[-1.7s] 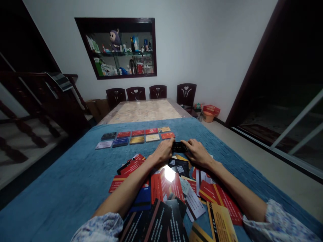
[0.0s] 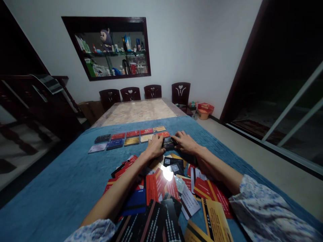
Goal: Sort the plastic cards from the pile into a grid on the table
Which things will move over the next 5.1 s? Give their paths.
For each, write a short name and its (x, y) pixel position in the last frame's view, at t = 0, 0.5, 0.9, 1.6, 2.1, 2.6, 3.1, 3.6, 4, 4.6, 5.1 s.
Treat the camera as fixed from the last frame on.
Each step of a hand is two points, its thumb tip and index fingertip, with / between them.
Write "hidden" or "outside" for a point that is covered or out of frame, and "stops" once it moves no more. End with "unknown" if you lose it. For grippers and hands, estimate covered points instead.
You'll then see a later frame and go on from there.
left hand: (164, 149)/(164, 141) (161, 148)/(161, 142) (160, 146)/(161, 143) (161, 146)/(162, 143) (161, 146)/(162, 144) (160, 145)/(162, 143) (170, 146)/(173, 145) (198, 164)/(208, 165) (200, 167)/(206, 167) (199, 162)/(198, 159) (194, 161)/(196, 159)
right hand: (176, 147)/(170, 138) (172, 146)/(168, 139) (171, 145)/(169, 140) (171, 145)/(169, 141) (171, 144)/(169, 140) (183, 143)/(179, 139) (200, 147)/(198, 149) (209, 153)/(204, 153) (209, 153)/(204, 154) (203, 166)/(201, 158) (206, 166)/(202, 157)

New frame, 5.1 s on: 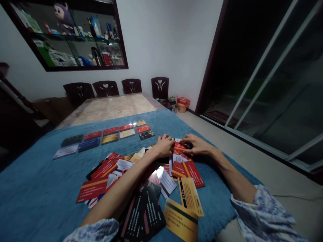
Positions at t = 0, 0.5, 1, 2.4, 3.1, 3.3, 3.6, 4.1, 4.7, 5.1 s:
red plastic card: (179, 145) (177, 143) (176, 142) (177, 136) (175, 138) (173, 141) (168, 143) (157, 143) (142, 141) (131, 140)
left hand: (172, 150)/(174, 148) (167, 147)/(174, 145) (166, 144)/(172, 144) (172, 142)/(172, 132) (167, 143)/(169, 136) (164, 145)/(166, 139) (158, 149)/(161, 141) (146, 151)/(152, 140) (132, 149)/(135, 141) (121, 147)/(125, 141)
right hand: (182, 152)/(179, 145) (183, 143)/(184, 147) (183, 141)/(179, 141) (183, 141)/(177, 131) (180, 143)/(175, 133) (177, 145)/(173, 136) (172, 147)/(168, 139) (162, 147)/(158, 140) (147, 145)/(144, 139) (137, 143)/(135, 138)

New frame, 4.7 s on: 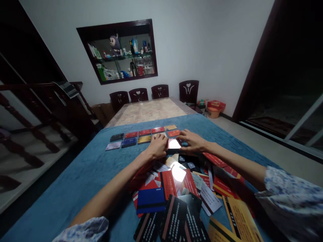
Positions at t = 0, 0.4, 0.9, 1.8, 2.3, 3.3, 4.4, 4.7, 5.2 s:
red plastic card: (174, 144) (163, 141) (151, 135) (145, 133) stops
left hand: (165, 150)/(168, 143) (155, 147)/(158, 141) (144, 140)/(148, 135) (139, 137)/(142, 135) (140, 137)/(142, 136) (140, 135)/(143, 132) (168, 140)/(173, 142) (181, 147)/(186, 148) (201, 155)/(208, 155)
right hand: (180, 149)/(177, 142) (169, 145)/(168, 140) (157, 139)/(157, 135) (150, 135)/(149, 132) (151, 134)/(150, 132) (152, 133)/(151, 130) (187, 138)/(187, 140) (199, 142)/(199, 145) (214, 144)/(211, 147)

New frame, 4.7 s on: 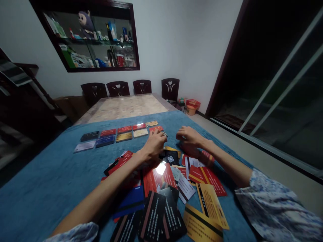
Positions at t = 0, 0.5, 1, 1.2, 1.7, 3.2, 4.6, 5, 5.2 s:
red plastic card: hidden (190, 151) (191, 150) (190, 150) (186, 144) (185, 142) (179, 143) (171, 143) (166, 142)
left hand: (162, 143)/(166, 144) (179, 150)/(185, 149) (181, 154)/(193, 149) (182, 152)/(189, 148) (180, 148)/(180, 145) (177, 147)/(180, 142) (170, 148)/(172, 144) (164, 149)/(166, 143) (158, 148)/(160, 142)
right hand: (178, 138)/(178, 141) (191, 139)/(188, 141) (194, 144)/(188, 144) (194, 145)/(188, 145) (188, 148)/(187, 143) (189, 147)/(184, 141) (182, 148)/(178, 141) (175, 148)/(172, 141) (170, 147)/(167, 140)

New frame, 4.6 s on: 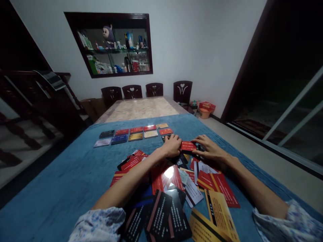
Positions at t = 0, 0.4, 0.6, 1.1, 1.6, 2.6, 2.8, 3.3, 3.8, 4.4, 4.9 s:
red plastic card: (188, 146) (180, 146) (175, 144) (162, 141) (148, 136) (138, 130) stops
left hand: (179, 150)/(181, 146) (173, 150)/(175, 145) (167, 149)/(170, 144) (155, 147)/(157, 142) (142, 142)/(145, 138) (132, 134)/(134, 131) (131, 133)/(134, 131) (132, 134)/(134, 132) (131, 135)/(133, 133) (130, 136)/(134, 133) (133, 132)/(137, 129)
right hand: (192, 151)/(188, 144) (184, 151)/(182, 144) (179, 150)/(177, 142) (167, 147)/(167, 140) (154, 142)/(155, 136) (143, 133)/(143, 129) (143, 133)/(142, 129) (143, 132)/(142, 130) (143, 132)/(142, 131) (143, 132)/(143, 131) (144, 131)/(142, 128)

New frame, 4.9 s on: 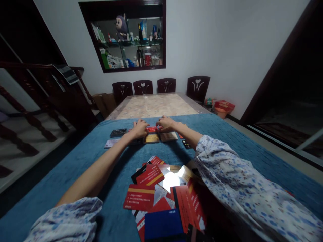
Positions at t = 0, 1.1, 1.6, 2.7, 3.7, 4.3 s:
grey card with black stripe: hidden hidden hidden (239, 165) (231, 157) (228, 159)
left hand: (147, 131)/(150, 128) (173, 144)/(178, 145) (197, 153)/(203, 155) (224, 169)/(230, 170) (221, 162)/(226, 163) (220, 162)/(224, 160)
right hand: (159, 131)/(156, 127) (192, 140)/(190, 141) (221, 150)/(219, 153) (254, 168)/(227, 156) (232, 164)/(232, 157) (236, 166)/(228, 161)

